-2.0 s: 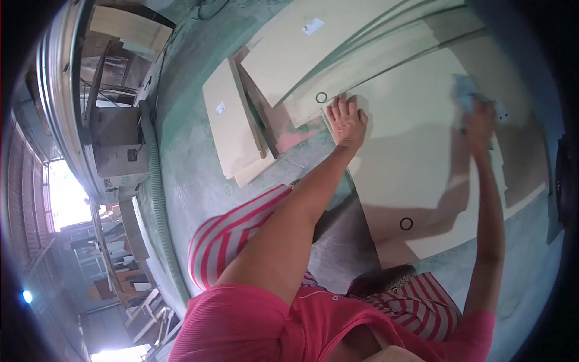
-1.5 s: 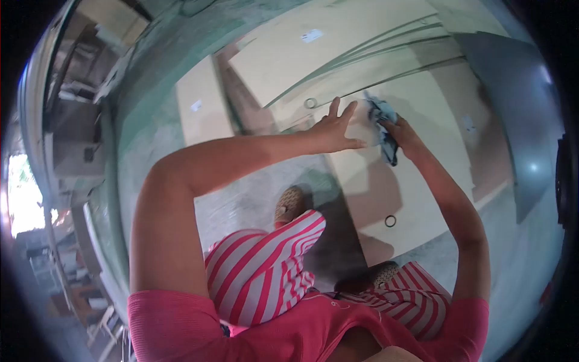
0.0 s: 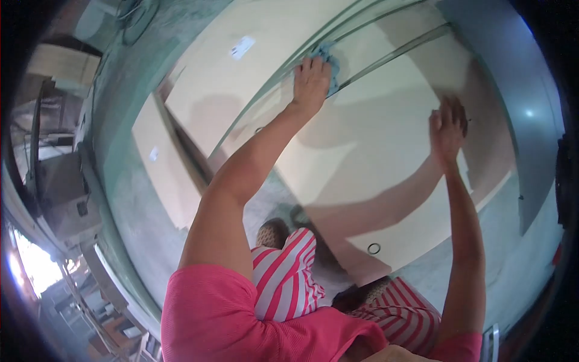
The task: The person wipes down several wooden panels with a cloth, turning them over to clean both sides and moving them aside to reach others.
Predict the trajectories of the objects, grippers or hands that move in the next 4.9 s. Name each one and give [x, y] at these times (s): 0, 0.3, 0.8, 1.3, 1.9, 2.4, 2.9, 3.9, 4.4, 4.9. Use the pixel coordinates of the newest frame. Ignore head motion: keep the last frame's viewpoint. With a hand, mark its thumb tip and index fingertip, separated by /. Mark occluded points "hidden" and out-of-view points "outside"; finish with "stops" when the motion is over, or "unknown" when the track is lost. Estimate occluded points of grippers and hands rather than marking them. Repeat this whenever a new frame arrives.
blue cloth: [326, 63] [240, 154] [305, 105] [242, 150] [239, 118] [211, 114] [209, 66] [194, 105] [349, 36] [302, 78]
left hand: [323, 76]/[324, 71] [236, 164]/[238, 156] [291, 124]/[305, 100] [242, 168]/[248, 149] [228, 140]/[234, 120] [199, 130]/[196, 109] [201, 78]/[202, 54] [193, 127]/[193, 108] [332, 59]/[349, 40] [306, 95]/[310, 80]

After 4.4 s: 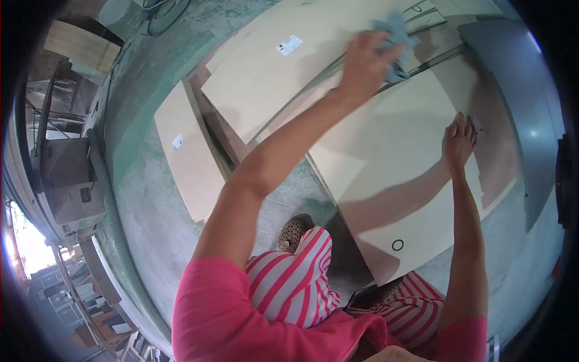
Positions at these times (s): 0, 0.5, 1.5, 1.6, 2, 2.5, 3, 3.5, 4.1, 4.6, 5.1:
blue cloth: [394, 45] [339, 80] [376, 152] [347, 139] [341, 166] [384, 92] [343, 144] [339, 138] [305, 166] [342, 231] [348, 231]
left hand: [378, 63]/[394, 49] [342, 96]/[346, 83] [353, 166]/[374, 156] [335, 159]/[351, 143] [328, 162]/[327, 151] [344, 218]/[350, 200] [356, 237]/[360, 227] [350, 222]/[354, 214] [344, 239]/[343, 236] [316, 207]/[319, 202] [343, 209]/[343, 185]
right hand: [456, 125]/[462, 113] [455, 124]/[461, 112] [450, 128]/[459, 116] [431, 133]/[443, 118] [348, 168]/[348, 134] [380, 110]/[388, 89] [361, 132]/[361, 103] [346, 150]/[344, 124] [303, 176]/[300, 164] [341, 253]/[338, 243] [360, 240]/[360, 221]

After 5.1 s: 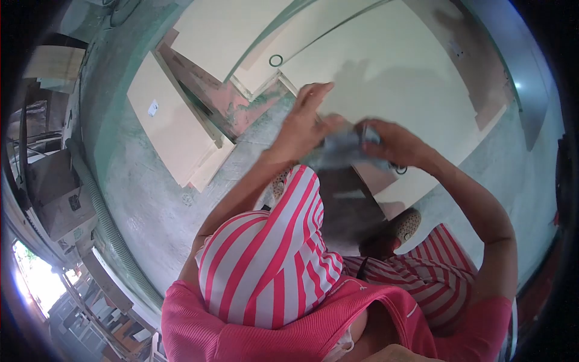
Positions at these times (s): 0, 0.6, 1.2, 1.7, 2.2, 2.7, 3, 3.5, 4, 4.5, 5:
blue cloth: [348, 148] outside outside outside outside outside outside outside outside outside outside
left hand: [337, 119]/[332, 94] [266, 9]/outside [221, 3]/outside outside outside outside outside outside outside outside outside
right hand: [364, 153]/[359, 136] [423, 54]/[433, 43] [409, 15]/[418, 7] stops

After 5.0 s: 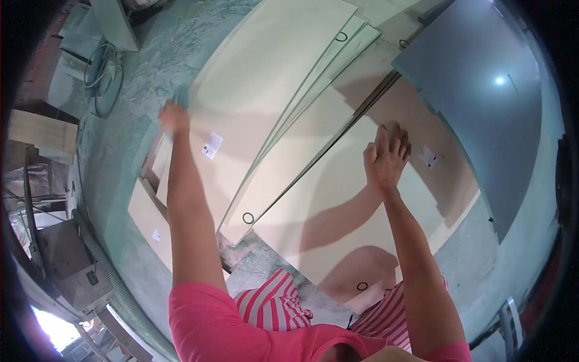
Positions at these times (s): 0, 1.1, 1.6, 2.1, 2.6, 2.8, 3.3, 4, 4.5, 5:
blue cloth: [179, 101] [288, 97] [205, 263] [212, 245] [200, 239] [203, 217] [320, 53] [191, 264] [215, 237] [199, 227]
long wooden panel with white label: [249, 100] [249, 100] [249, 100] [224, 139] [221, 128] [226, 121] [226, 121] [226, 121] [226, 121] [215, 118]
long wooden panel with black rings: [321, 62] [321, 62] [321, 62] [321, 62] [321, 62] [321, 62] [321, 62] [321, 62] [264, 137] [250, 132]
left hand: [179, 102]/[172, 100] [303, 106]/[306, 95] [212, 268]/[207, 258] [214, 242]/[201, 238] [198, 235]/[188, 231] [198, 209]/[188, 207] [339, 48]/[339, 39] [196, 267]/[187, 260] [219, 232]/[206, 228] [203, 224]/[191, 219]

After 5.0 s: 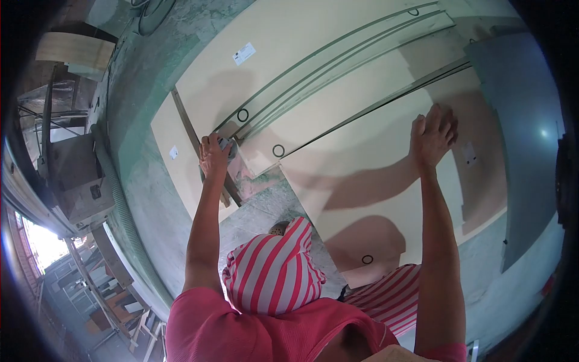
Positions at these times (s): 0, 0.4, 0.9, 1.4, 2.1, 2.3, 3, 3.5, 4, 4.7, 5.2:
blue cloth: [223, 148] [331, 67] [436, 21] [393, 36] [253, 136] [213, 166] [312, 107] [222, 159] [236, 146] [239, 152] [253, 189]
long wooden panel with white label: [270, 47] [214, 112] stops
left hand: [229, 145]/[218, 137] [334, 55]/[320, 48] [445, 32]/[448, 25] [403, 49]/[403, 40] [261, 147]/[261, 138] [220, 168]/[215, 157] [327, 113]/[332, 102] [224, 164]/[221, 154] [238, 158]/[240, 144] [232, 140]/[225, 129] [247, 188]/[255, 176]
right hand: [423, 117]/[440, 104] [426, 118]/[443, 105] [424, 117]/[442, 104] [423, 116]/[438, 104] [431, 136]/[436, 120] [435, 169]/[440, 153] [387, 200]/[398, 168] stops

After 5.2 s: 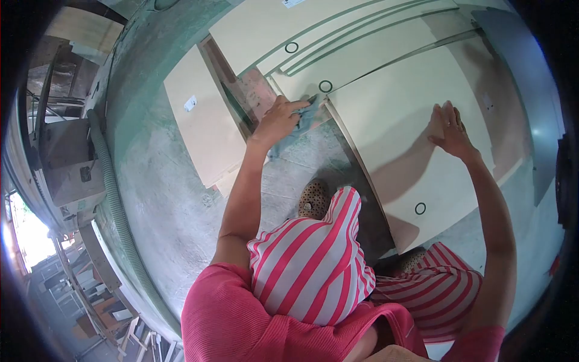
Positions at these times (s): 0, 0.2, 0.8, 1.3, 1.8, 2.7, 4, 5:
blue cloth: [303, 118] [314, 92] [385, 124] [367, 124] [367, 124] [366, 122] [333, 68] [316, 49]
left hand: [296, 115]/[306, 102] [306, 94]/[311, 75] [379, 136]/[387, 116] [361, 129]/[366, 110] [363, 129]/[366, 110] [364, 130]/[366, 110] [343, 85]/[339, 72] [313, 68]/[309, 49]

